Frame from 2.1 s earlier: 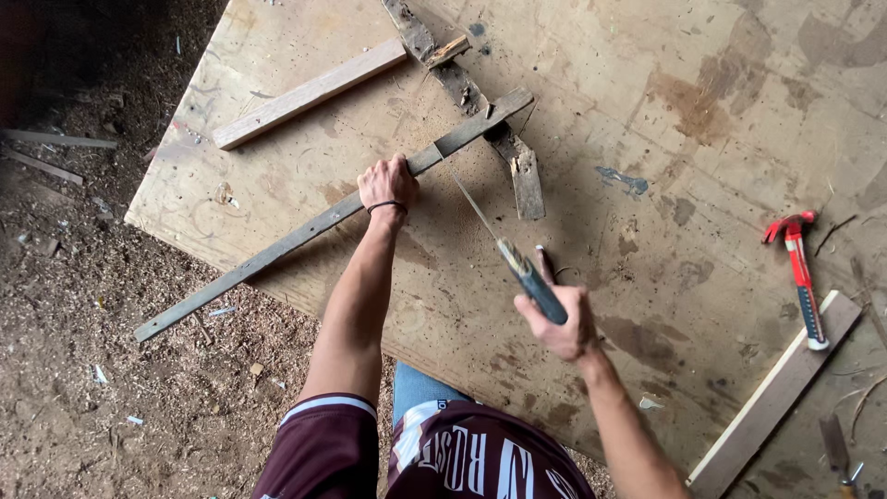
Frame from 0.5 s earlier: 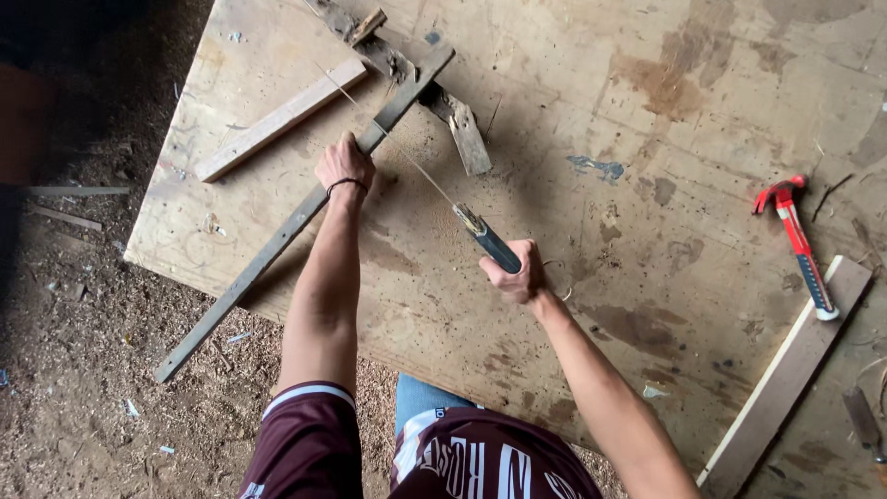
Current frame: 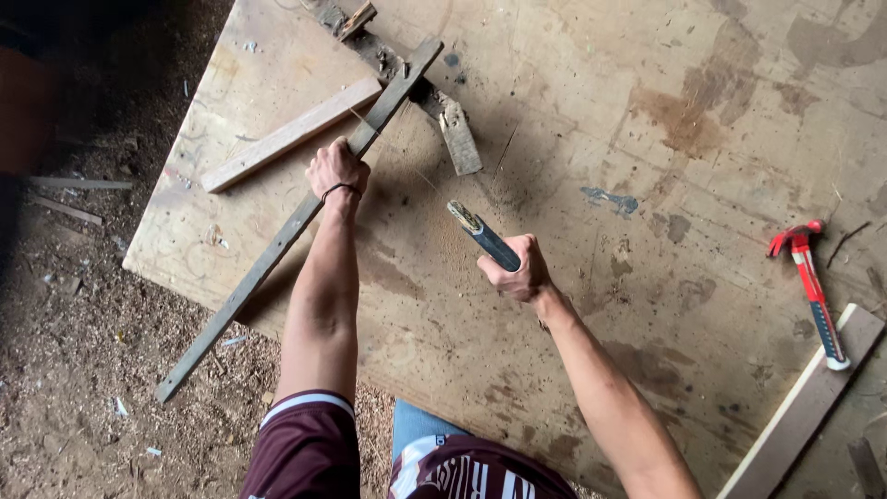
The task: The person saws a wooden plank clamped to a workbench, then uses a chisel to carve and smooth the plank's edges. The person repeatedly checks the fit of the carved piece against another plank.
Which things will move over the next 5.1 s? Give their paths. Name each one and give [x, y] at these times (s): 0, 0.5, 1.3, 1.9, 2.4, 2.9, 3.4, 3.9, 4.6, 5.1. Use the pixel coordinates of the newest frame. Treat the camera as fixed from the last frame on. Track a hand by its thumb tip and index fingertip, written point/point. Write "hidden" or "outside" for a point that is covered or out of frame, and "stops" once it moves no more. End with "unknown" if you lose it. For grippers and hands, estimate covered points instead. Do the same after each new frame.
hand saw with dark handle: [437, 190] [437, 182] [432, 216] [393, 208] [397, 211] [420, 204] [422, 211] [424, 219] [435, 231] [456, 264]
long weathered gray wooden strip: [298, 220] [305, 217] [298, 239] [298, 245] [297, 247] [297, 244] [297, 238] stops
left hand: [348, 162]/[350, 157] [352, 160]/[351, 154] [362, 181]/[360, 176] [382, 174]/[363, 169] [394, 182]/[368, 178] [375, 181]/[364, 185] [385, 184]/[368, 185] [370, 184]/[371, 189] [375, 193]/[376, 189] [379, 195]/[382, 191]
right hand: [487, 256]/[509, 270] [502, 247]/[524, 255] [478, 272]/[504, 299] [441, 255]/[473, 284] [472, 301]/[491, 303] [464, 286]/[482, 296] [462, 288]/[487, 304] [453, 292]/[472, 313] [470, 303]/[478, 319] [481, 326]/[494, 346]

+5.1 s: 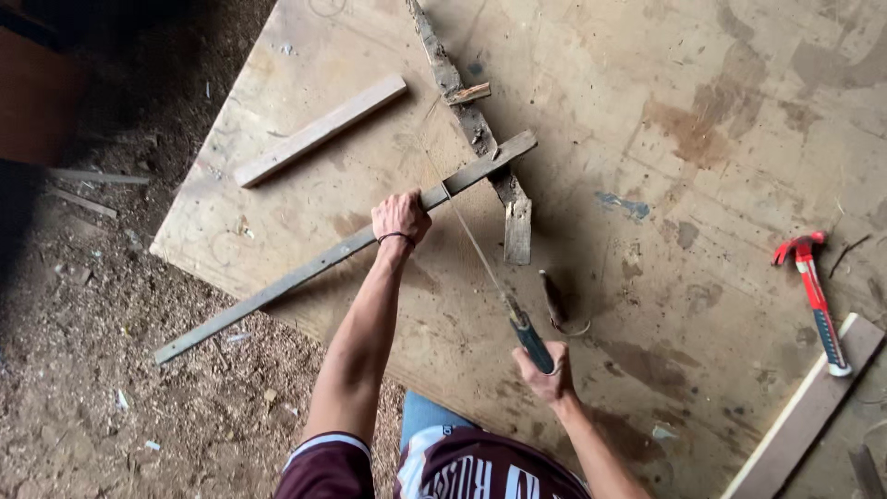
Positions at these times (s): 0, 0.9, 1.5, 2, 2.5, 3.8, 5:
hand saw with dark handle: [491, 274] [486, 278] [481, 260] [516, 307] [499, 215] [603, 256] [604, 274]
long weathered gray wooden strip: [344, 248] [344, 244] [342, 248] [344, 245] [324, 272] [416, 328] [416, 328]
rotten jagged wood piece: [471, 122] [471, 122] [471, 122] [471, 122] [471, 122] [471, 122] [412, 107]
left hand: [416, 207]/[419, 204] [414, 198]/[416, 201] [413, 208]/[414, 208] [415, 205]/[416, 202] [450, 234]/[446, 223] [528, 273]/[521, 271] [402, 167]/[402, 136]
right hand: [515, 335]/[528, 354] [508, 358]/[518, 376] [510, 343]/[519, 366] [546, 399]/[554, 417] [516, 318]/[525, 335] [566, 344]/[588, 332] [431, 249]/[437, 234]

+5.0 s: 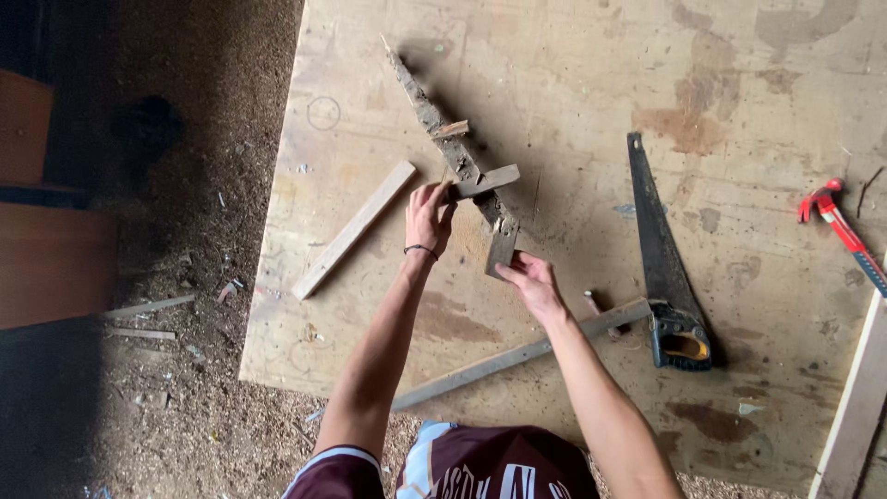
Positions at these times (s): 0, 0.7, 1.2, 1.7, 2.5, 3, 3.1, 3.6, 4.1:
rotten jagged wood piece: [457, 155] [367, 41] [362, 49] stops
short pale wooden plank: [353, 229] [353, 229] [359, 208] [434, 188] [511, 183] [505, 200] [507, 201] [609, 236] [801, 280]
left hand: [453, 207]/[448, 181] [334, 155]/[334, 146] [370, 203]/[358, 186] [422, 206]/[415, 215] [476, 277]/[460, 272] [473, 282]/[466, 284] [471, 269]/[462, 284] [550, 264]/[554, 307] [759, 320]/[740, 318]
right hand: [498, 270]/[498, 255] [360, 121]/[357, 118] [389, 151]/[406, 171] [428, 199]/[423, 196] [478, 227]/[480, 219] [495, 223]/[500, 202] [496, 233]/[501, 209] [602, 269]/[580, 268] [784, 297]/[793, 285]

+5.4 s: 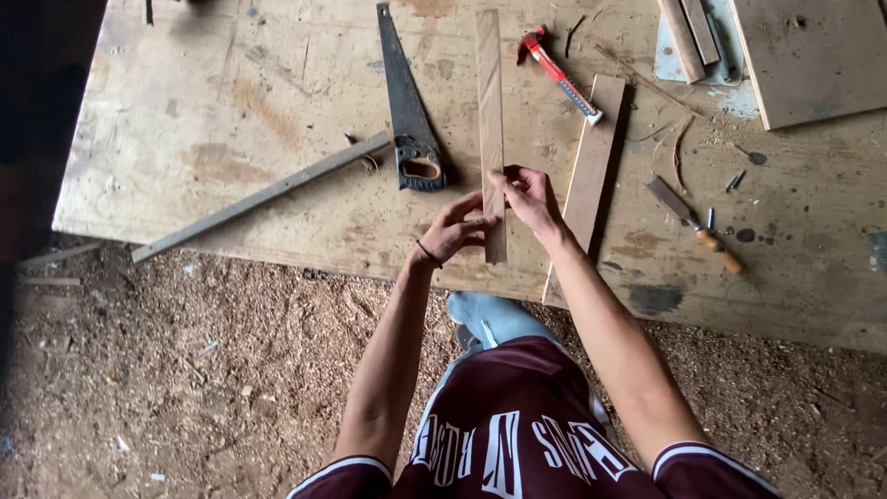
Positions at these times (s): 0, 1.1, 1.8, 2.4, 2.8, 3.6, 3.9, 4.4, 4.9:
long weathered gray wooden strip: [263, 195] [263, 195] [263, 195] [263, 195] [263, 195] [309, 213] [327, 226] [345, 221] [437, 100]
short pale wooden plank: [491, 136] [666, 130] [675, 50] [668, 47] stops
left hand: [489, 219]/[495, 192] [657, 198]/[656, 187] [660, 148]/[661, 144] [465, 131]/[465, 128] [371, 186]/[373, 183] [351, 192]/[337, 183] [364, 208]/[346, 192] [400, 213]/[385, 195] [446, 148]/[455, 105]
right hand: [492, 179]/[493, 184] [653, 181]/[638, 174] [658, 105]/[683, 88] [551, 107]/[549, 94] [408, 142]/[400, 132] [404, 170]/[396, 153] [404, 175]/[396, 156] [452, 197]/[458, 177] [478, 216]/[492, 192]

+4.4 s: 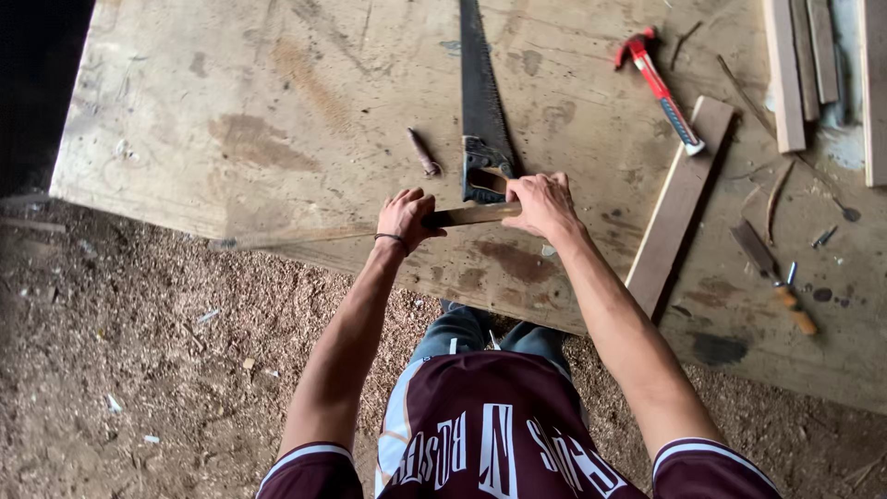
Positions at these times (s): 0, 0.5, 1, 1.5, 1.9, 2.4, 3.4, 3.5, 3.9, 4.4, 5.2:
long weathered gray wooden strip: [374, 229] [493, 95] [557, 98] [567, 106] [560, 110] [528, 116] [528, 116] [528, 116] [533, 112] [558, 123] [558, 133]
chisel with wooden handle: [775, 279] [775, 279] [775, 279] [775, 279] [775, 279] [775, 279] [743, 228] [702, 209] [588, 187] [575, 199] [578, 189]
left hand: [443, 235]/[428, 214] [507, 171]/[528, 125] [527, 219]/[531, 217] [546, 235]/[529, 220] [552, 231]/[536, 215] [674, 256]/[676, 244] [664, 230]/[661, 231] [617, 219]/[608, 211] [538, 215]/[530, 195] [556, 214]/[549, 204] [549, 216]/[543, 215]
right hand: [505, 225]/[514, 202] [524, 237]/[540, 210] [528, 208]/[552, 202] [542, 192]/[554, 204] [543, 202]/[555, 210] [705, 251]/[724, 239] [704, 260]/[724, 253] [669, 242]/[682, 233] [562, 221]/[579, 192] [547, 229]/[565, 203] [553, 218]/[570, 192]

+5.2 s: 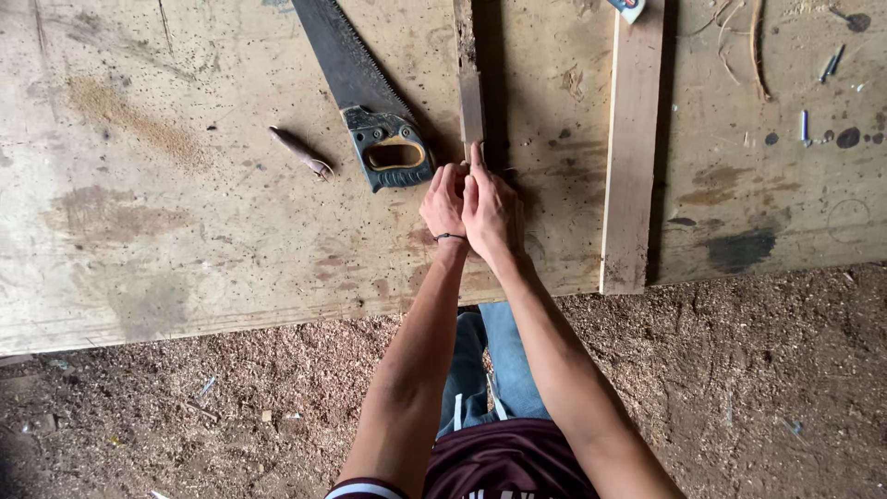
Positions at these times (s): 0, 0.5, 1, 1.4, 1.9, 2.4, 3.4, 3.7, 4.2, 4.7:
long weathered gray wooden strip: [467, 58] [466, 62] [467, 51] [463, 51] [463, 44] [464, 44] [467, 21] [471, 23] [465, 10] [464, 25]
chisel with wooden handle: [474, 132] [472, 99] [474, 101] [474, 79] [472, 58] [471, 15] outside outside outside outside
left hand: [470, 171]/[464, 172] [478, 182]/[462, 180] [485, 180]/[465, 173] [487, 184]/[460, 164] [474, 118]/[463, 104] [476, 83]/[456, 62] [485, 83]/[444, 50] [469, 18]/outside [481, 24]/[445, 3] outside
right hand: [468, 175]/[475, 136] [469, 145]/[475, 110] [471, 143]/[479, 107] [474, 126]/[479, 94] [472, 111]/[481, 77] [470, 74]/[480, 36] [470, 4]/outside outside outside outside

